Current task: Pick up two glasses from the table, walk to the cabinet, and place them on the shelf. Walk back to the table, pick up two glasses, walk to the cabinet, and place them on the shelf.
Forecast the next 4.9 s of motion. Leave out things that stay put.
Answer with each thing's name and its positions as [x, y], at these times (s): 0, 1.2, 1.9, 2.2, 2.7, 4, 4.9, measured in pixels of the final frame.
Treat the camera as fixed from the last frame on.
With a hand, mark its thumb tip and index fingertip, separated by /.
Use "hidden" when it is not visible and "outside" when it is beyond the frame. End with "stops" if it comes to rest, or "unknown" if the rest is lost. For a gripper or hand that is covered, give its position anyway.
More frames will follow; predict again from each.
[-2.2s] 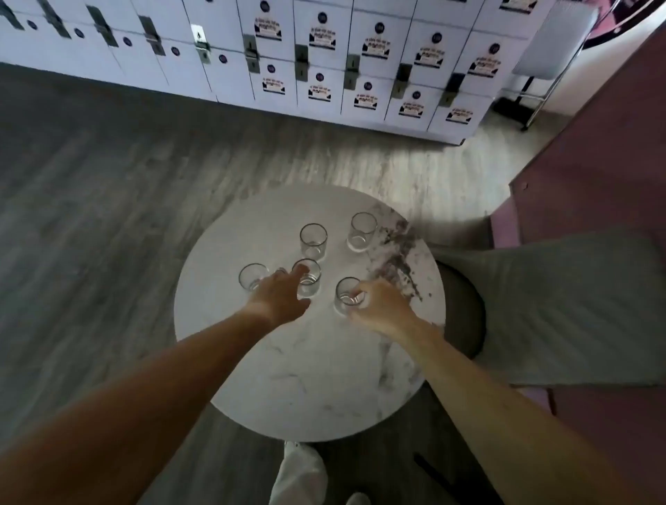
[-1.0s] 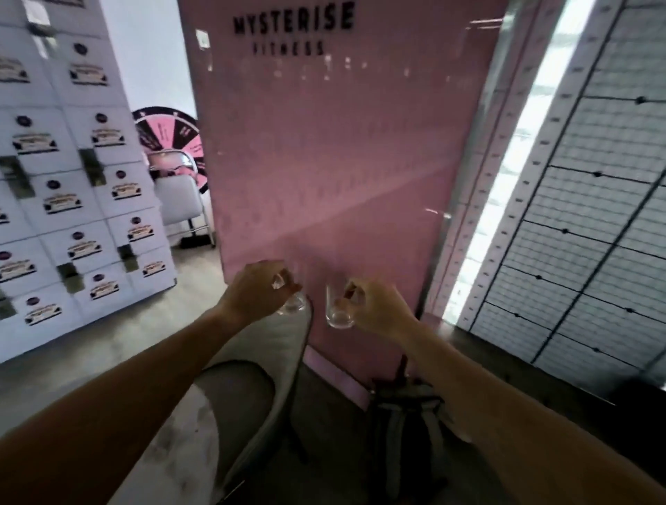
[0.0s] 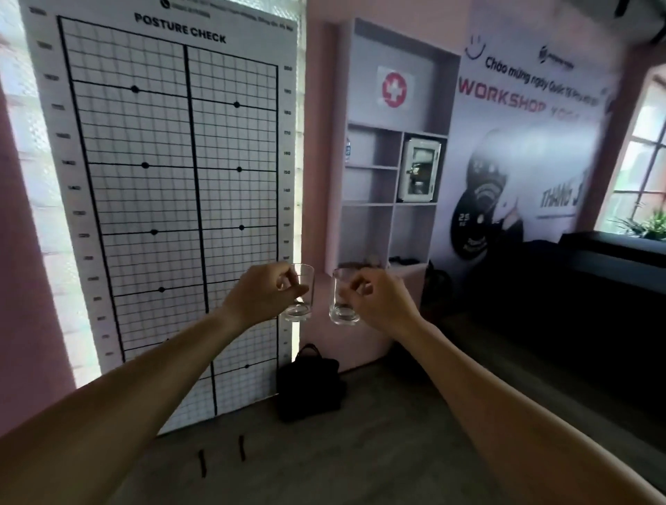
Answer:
clear drinking glass: [298, 293] [392, 209] [373, 195] [369, 192] [359, 191] [347, 190] [347, 190]
clear drinking glass: [347, 296] [411, 218] [387, 199] [379, 193] [368, 192] [353, 192] [354, 191]
left hand: [308, 287]/[297, 286] [393, 210]/[388, 211] [373, 195]/[370, 196] [369, 191]/[366, 192] [357, 191]/[355, 191] [352, 197]/[346, 195] [354, 199]/[350, 201]
right hand: [340, 290]/[350, 295] [407, 214]/[413, 216] [385, 197]/[389, 198] [377, 192]/[380, 193] [366, 190]/[368, 191] [355, 193]/[353, 191] [354, 194]/[350, 192]

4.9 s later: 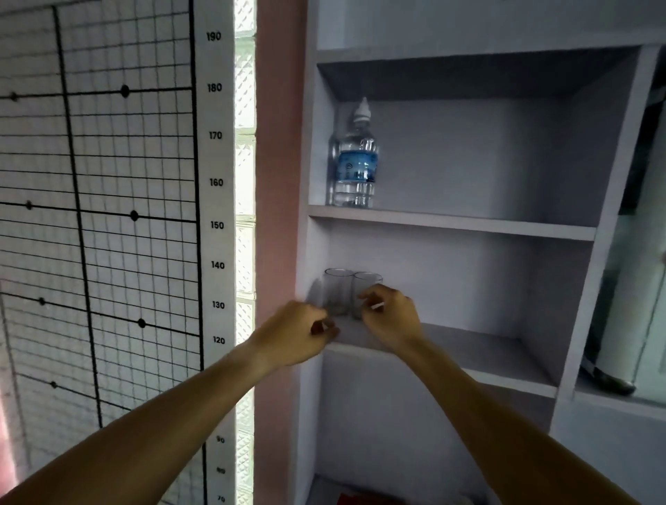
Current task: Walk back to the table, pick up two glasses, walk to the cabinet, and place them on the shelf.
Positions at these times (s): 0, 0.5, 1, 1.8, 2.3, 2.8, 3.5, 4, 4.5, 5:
left hand: [330, 331]/[318, 335] outside unknown
right hand: [360, 307]/[351, 299] outside unknown

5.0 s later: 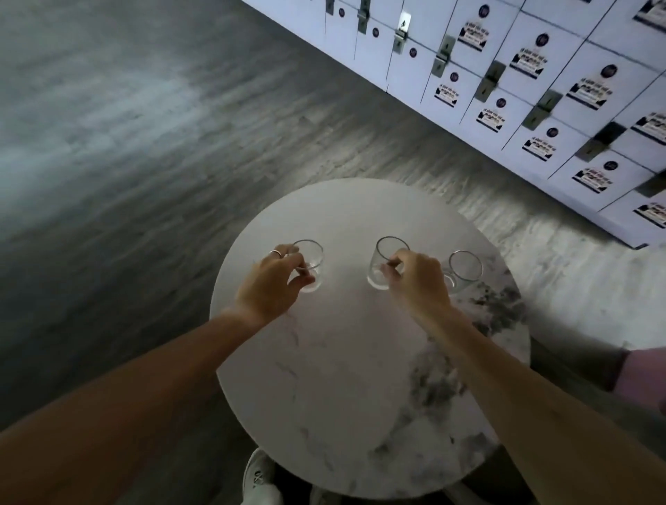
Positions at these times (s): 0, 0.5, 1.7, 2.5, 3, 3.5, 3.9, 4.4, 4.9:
clear drinking glass: [307, 264] [107, 231] hidden hidden hidden hidden hidden hidden hidden
clear drinking glass: [388, 262] [237, 170] hidden hidden hidden hidden hidden hidden hidden
left hand: [307, 278]/[299, 274] [88, 229]/[70, 234] unknown
right hand: [379, 262]/[387, 265] [212, 156]/[242, 163] unknown

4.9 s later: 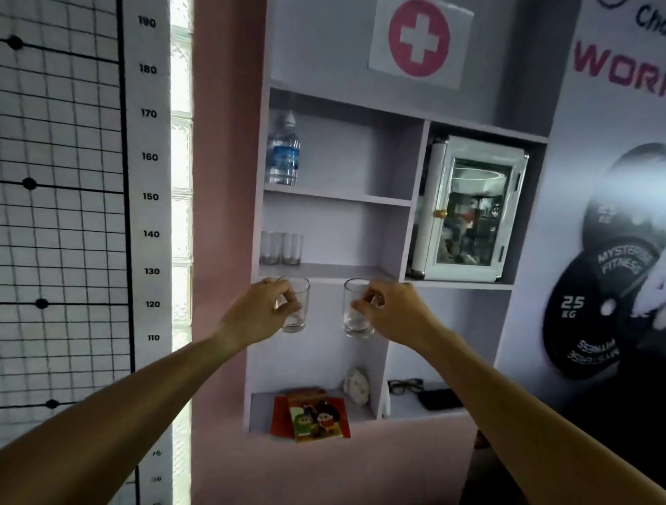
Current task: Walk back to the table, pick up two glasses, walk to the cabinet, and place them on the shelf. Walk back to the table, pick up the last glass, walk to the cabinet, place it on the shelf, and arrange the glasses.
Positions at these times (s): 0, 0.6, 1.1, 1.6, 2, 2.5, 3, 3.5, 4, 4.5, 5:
clear drinking glass: [293, 304] [289, 253] [276, 253] stops
clear drinking glass: [359, 307] [334, 253] [319, 251] [312, 255] [314, 255] [305, 255] [296, 255] [295, 254] stops
left hand: [298, 305]/[293, 307] [294, 253]/[291, 255] [288, 250]/[284, 251] [289, 249]/[285, 250] [294, 254]/[278, 232] [286, 253]/[277, 235] [276, 258]/[275, 250] [275, 259]/[275, 251] [280, 263]/[278, 254] [267, 273]/[260, 264] [48, 372]/[15, 362]
right hand: [354, 302]/[363, 308] [331, 247]/[337, 250] [321, 248]/[328, 251] [316, 251]/[318, 252] [315, 259]/[317, 241] [306, 258]/[317, 240] [299, 258]/[307, 259] [297, 258]/[306, 259] [297, 253]/[305, 253] [290, 259]/[299, 260] [99, 347]/[96, 339]

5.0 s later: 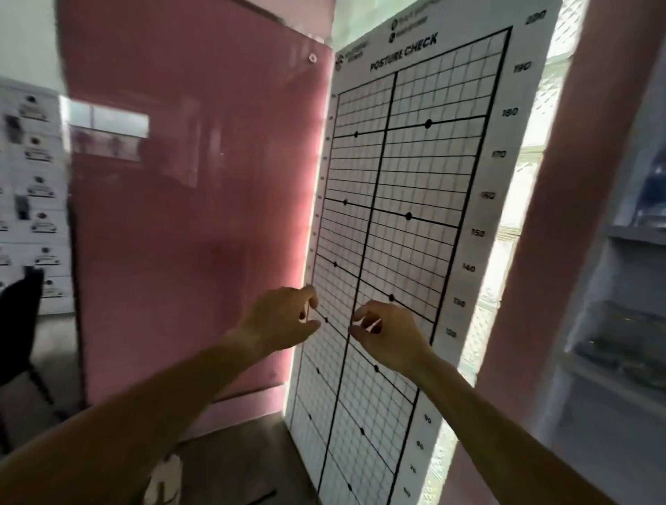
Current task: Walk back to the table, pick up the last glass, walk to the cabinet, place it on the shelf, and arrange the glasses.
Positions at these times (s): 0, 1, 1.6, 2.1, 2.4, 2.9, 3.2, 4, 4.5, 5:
left hand: [321, 325]/[312, 310] outside outside outside outside outside outside outside outside outside
right hand: [347, 326]/[349, 320] outside outside outside outside outside outside outside outside outside

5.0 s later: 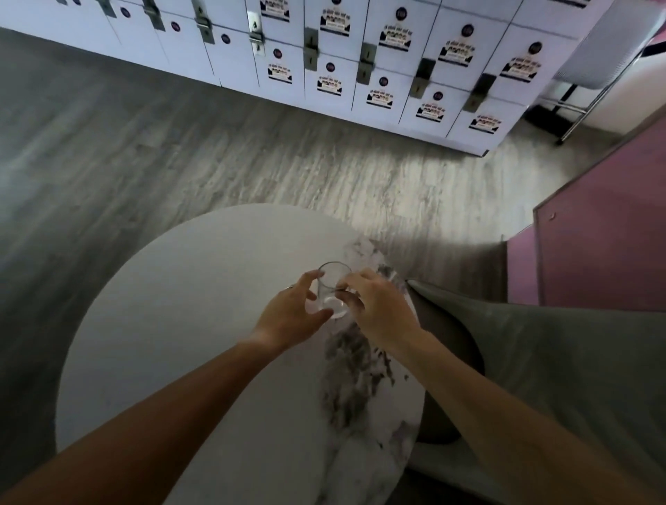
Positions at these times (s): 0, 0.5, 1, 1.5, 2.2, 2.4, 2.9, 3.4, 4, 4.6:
clear drinking glass: [333, 288] [527, 289] hidden hidden hidden hidden hidden hidden hidden hidden
left hand: [333, 311]/[322, 272] [548, 333]/[554, 269] unknown
right hand: [338, 292]/[337, 287] [581, 313]/[573, 297] unknown

